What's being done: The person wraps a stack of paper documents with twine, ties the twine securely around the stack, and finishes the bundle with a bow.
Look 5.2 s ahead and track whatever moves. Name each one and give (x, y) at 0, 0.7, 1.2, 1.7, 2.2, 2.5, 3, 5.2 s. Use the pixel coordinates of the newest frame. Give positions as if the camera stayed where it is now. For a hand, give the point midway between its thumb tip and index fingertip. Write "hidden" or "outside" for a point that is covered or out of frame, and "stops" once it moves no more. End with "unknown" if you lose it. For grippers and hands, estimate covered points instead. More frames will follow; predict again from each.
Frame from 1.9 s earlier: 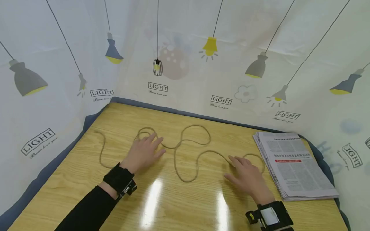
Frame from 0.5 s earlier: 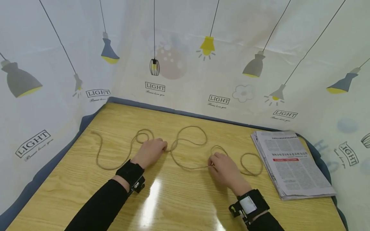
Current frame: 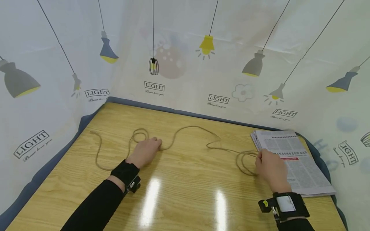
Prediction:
tan twine: (194, 126) (193, 128) (192, 129) (187, 132) (187, 134) (187, 135) (187, 138) (196, 148)
left hand: (161, 147) (154, 140) (136, 146) (109, 136) (128, 133) (129, 138) (135, 137) (156, 151)
right hand: (255, 157) (241, 156) (231, 152) (230, 160) (231, 162) (232, 161) (232, 159) (282, 158)

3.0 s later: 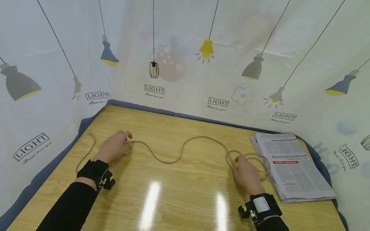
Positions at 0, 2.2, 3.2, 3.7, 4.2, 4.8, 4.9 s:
tan twine: (187, 141) (196, 150) (198, 148) (197, 150) (191, 158) (190, 155) (190, 154)
left hand: (135, 140) (155, 153) (156, 153) (153, 149) (130, 145) (103, 121) (98, 121)
right hand: (232, 162) (282, 161) unknown

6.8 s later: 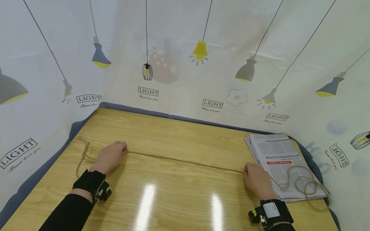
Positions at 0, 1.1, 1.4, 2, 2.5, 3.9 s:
tan twine: (188, 162) (190, 162) (192, 162) (192, 160) (193, 162) (204, 166)
left hand: (130, 151) (150, 149) (155, 150) (158, 151) (159, 151) (147, 152)
right hand: (243, 170) (257, 162) (260, 162) (258, 156) (260, 161) (265, 179)

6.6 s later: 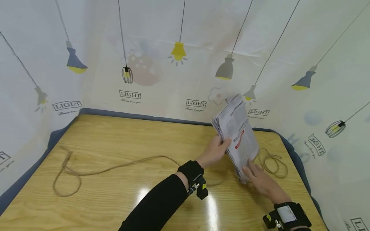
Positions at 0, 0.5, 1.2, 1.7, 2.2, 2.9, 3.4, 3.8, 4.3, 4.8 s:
tan twine: (173, 160) (173, 160) (173, 160) (173, 160) (173, 160) (173, 160) (212, 174) (209, 170) (187, 171) (190, 172)
stack of newspapers: (237, 138) (224, 128) (194, 148) (182, 148) (174, 164) (172, 174) stops
left hand: (231, 137) (214, 125) (180, 131) (161, 124) (156, 145) (155, 154) (155, 157) (155, 158) (144, 161) (128, 165)
right hand: (244, 161) (254, 166) (210, 145) (202, 143) (192, 157) (196, 166) (199, 166) (200, 168) (202, 167) (215, 162)

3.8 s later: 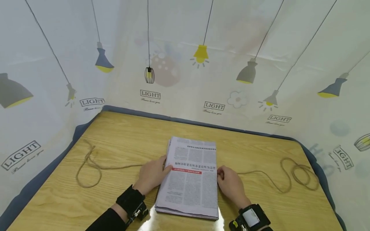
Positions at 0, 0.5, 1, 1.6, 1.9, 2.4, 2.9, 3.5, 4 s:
tan twine: (241, 173) (218, 172) (222, 173) (222, 174) (222, 176) (204, 159) (203, 144) (213, 146) (222, 152)
left hand: (171, 158) (161, 160) (145, 163) (143, 150) (148, 136) (183, 135) (191, 145) (187, 150) (183, 155)
right hand: (216, 171) (218, 170) (231, 166) (228, 165) (221, 160) (200, 151) (207, 134) (248, 120) (279, 129)

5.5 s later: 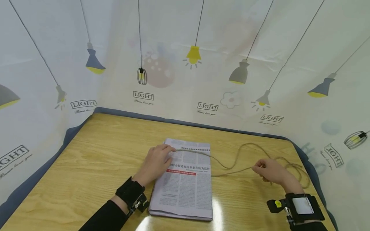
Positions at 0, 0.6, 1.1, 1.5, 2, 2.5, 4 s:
tan twine: (214, 175) (219, 174) (229, 168) (232, 161) (215, 166) (214, 164) (212, 160)
left hand: (175, 152) (199, 155) (228, 161) (227, 162) (209, 160) (205, 160) (198, 136)
right hand: (249, 167) (235, 164) (236, 164) (251, 162) (307, 148) (307, 133) (253, 142)

